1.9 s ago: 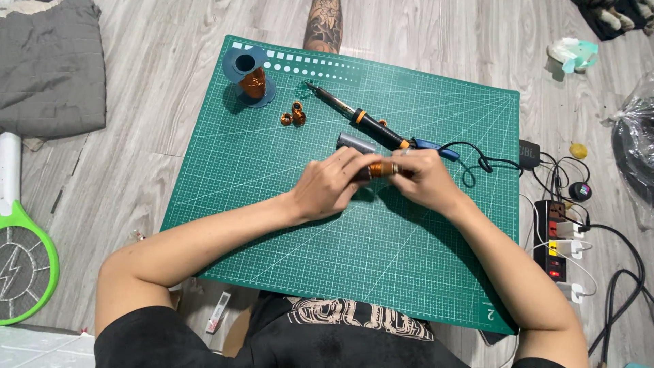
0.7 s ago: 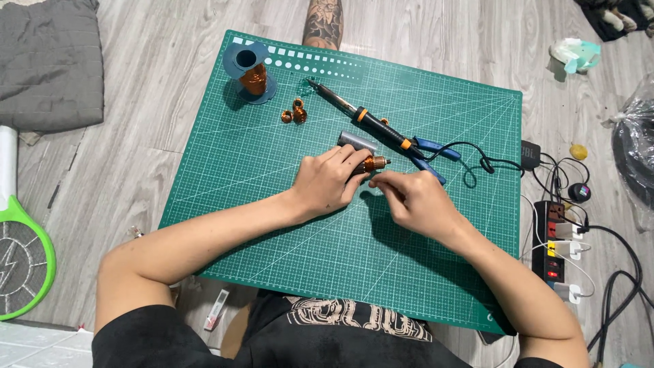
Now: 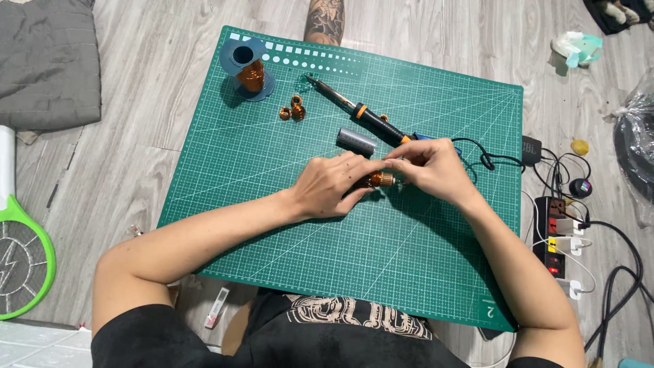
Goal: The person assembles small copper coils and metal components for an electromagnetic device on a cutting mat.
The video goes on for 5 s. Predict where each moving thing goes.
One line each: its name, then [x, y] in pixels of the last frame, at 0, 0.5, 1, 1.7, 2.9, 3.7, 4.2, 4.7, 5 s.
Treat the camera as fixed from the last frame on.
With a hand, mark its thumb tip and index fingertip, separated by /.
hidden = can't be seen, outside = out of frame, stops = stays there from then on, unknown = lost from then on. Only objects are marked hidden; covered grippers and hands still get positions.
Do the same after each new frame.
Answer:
copper-wound motor armature: [371, 180] [354, 152] [356, 152] [369, 179] [359, 158] [362, 161] [360, 159] [360, 161] [370, 181]
left hand: [370, 191]/[380, 162] [365, 165]/[362, 142] [362, 162]/[361, 140] [367, 187]/[376, 166] [362, 167]/[364, 145] [364, 172]/[366, 150] [364, 172]/[368, 150] [364, 173]/[366, 150] [365, 189]/[374, 167]
right hand: [390, 163]/[387, 160] [375, 181]/[373, 176] [378, 188]/[372, 183] [385, 187]/[385, 183] [381, 185]/[375, 182] [377, 191]/[372, 188] [378, 191]/[371, 187] [379, 192]/[374, 189] [388, 170]/[388, 167]

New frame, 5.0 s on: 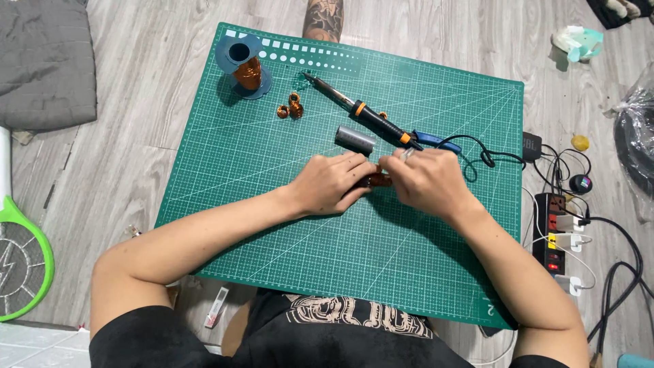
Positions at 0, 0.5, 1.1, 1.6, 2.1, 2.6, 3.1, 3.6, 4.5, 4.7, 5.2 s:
copper-wound motor armature: [369, 180] [370, 169] [361, 166] [366, 168] [357, 148] [366, 165] [366, 171] [363, 163] [366, 164] [355, 151] [364, 168]
left hand: [365, 188]/[372, 165] [365, 184]/[379, 153] [358, 174]/[368, 149] [358, 180]/[372, 143] [359, 168]/[363, 140] [357, 175]/[369, 151] [356, 182]/[368, 152] [360, 178]/[371, 150] [358, 176]/[371, 153] [356, 165]/[362, 141] [355, 180]/[368, 157]
right hand: [387, 168]/[387, 166] [390, 158]/[382, 149] [381, 171]/[372, 163] [380, 156]/[381, 149] [378, 162]/[375, 154] [377, 178]/[375, 173] [380, 162]/[381, 155] [383, 163]/[375, 154] [382, 155]/[382, 149] [376, 169]/[375, 160] [382, 165]/[378, 158]

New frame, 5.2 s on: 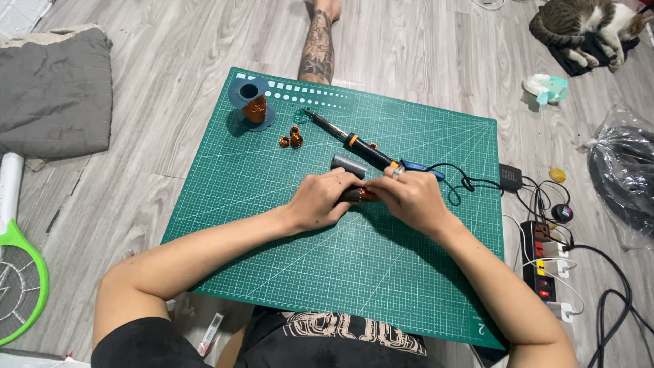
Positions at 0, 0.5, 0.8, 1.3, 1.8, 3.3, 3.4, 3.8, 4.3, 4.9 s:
copper-wound motor armature: [359, 194] [364, 196] [352, 177] [366, 204] [353, 179] [366, 197] [365, 197] [353, 176] [367, 202] [360, 196]
left hand: [350, 205]/[363, 184] [354, 207]/[368, 184] [352, 191]/[357, 169] [354, 209]/[366, 188] [357, 195]/[359, 170] [353, 206]/[369, 177] [353, 207]/[369, 175] [352, 189]/[358, 166] [354, 210]/[372, 184] [352, 205]/[365, 183]
right hand: [375, 191]/[372, 184] [376, 188]/[374, 180] [368, 200]/[368, 194] [381, 185]/[376, 181] [371, 196]/[368, 188] [383, 174]/[380, 172] [382, 173]/[380, 169] [369, 202]/[369, 196] [382, 176]/[383, 172] [383, 194]/[375, 191]

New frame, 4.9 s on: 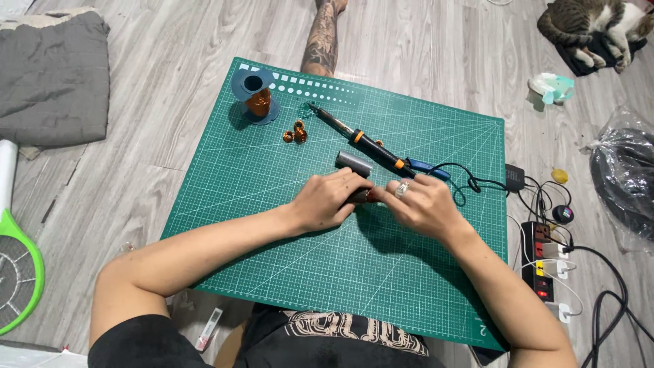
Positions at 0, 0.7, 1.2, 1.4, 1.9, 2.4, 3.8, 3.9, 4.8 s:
copper-wound motor armature: [363, 195] [358, 181] [366, 196] [370, 202] [358, 180] [363, 189] [371, 208] [372, 209] [350, 167]
left hand: [354, 204]/[368, 182] [360, 195]/[363, 171] [359, 201]/[370, 182] [365, 206]/[377, 189] [358, 192]/[363, 168] [352, 196]/[364, 173] [363, 212]/[384, 191] [365, 213]/[382, 197] [357, 180]/[354, 154]
right hand: [385, 194]/[378, 190] [376, 198]/[375, 193] [386, 188]/[378, 183] [383, 184]/[377, 175] [378, 198]/[373, 194] [370, 207]/[374, 203] [389, 172]/[386, 167] [387, 174]/[384, 169] [385, 182]/[381, 175]

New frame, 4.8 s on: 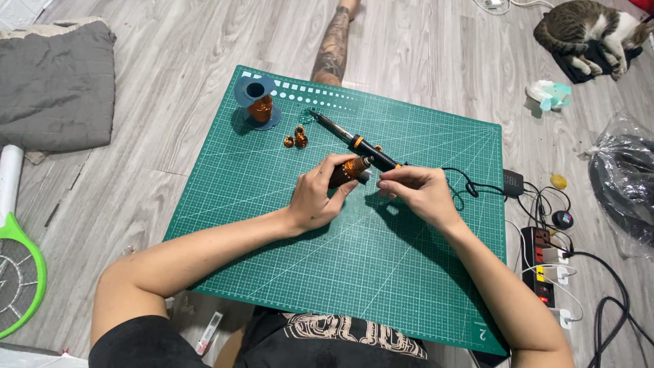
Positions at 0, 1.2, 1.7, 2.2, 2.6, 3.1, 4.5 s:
copper-wound motor armature: [348, 171] [346, 167] [346, 175] [351, 186] [350, 188] [354, 201] [349, 180]
left hand: [356, 183]/[352, 157] [354, 174]/[347, 169] [359, 187]/[348, 171] [362, 199]/[355, 182] [360, 201]/[353, 186] [361, 217]/[359, 201] [360, 194]/[351, 178]
right hand: [384, 185]/[380, 178] [380, 198]/[375, 188] [374, 199]/[371, 188] [376, 199]/[372, 193] [375, 217]/[367, 208] [371, 222]/[366, 219] [374, 192]/[376, 185]

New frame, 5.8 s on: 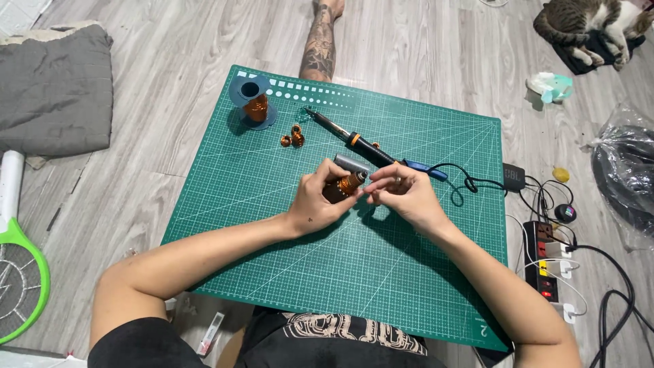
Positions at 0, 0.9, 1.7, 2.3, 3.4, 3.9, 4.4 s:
copper-wound motor armature: [343, 187] [343, 184] [350, 186] [355, 202] [359, 207] stops
left hand: [359, 193]/[345, 176] [362, 195]/[348, 176] [363, 195]/[357, 176] [365, 212]/[366, 191] [363, 217]/[361, 192] [363, 223]/[373, 199] [364, 220]/[368, 199]
right hand: [377, 192]/[372, 179] [381, 206]/[368, 191] [372, 207]/[368, 200] [375, 195]/[370, 189] [374, 192]/[373, 169] stops

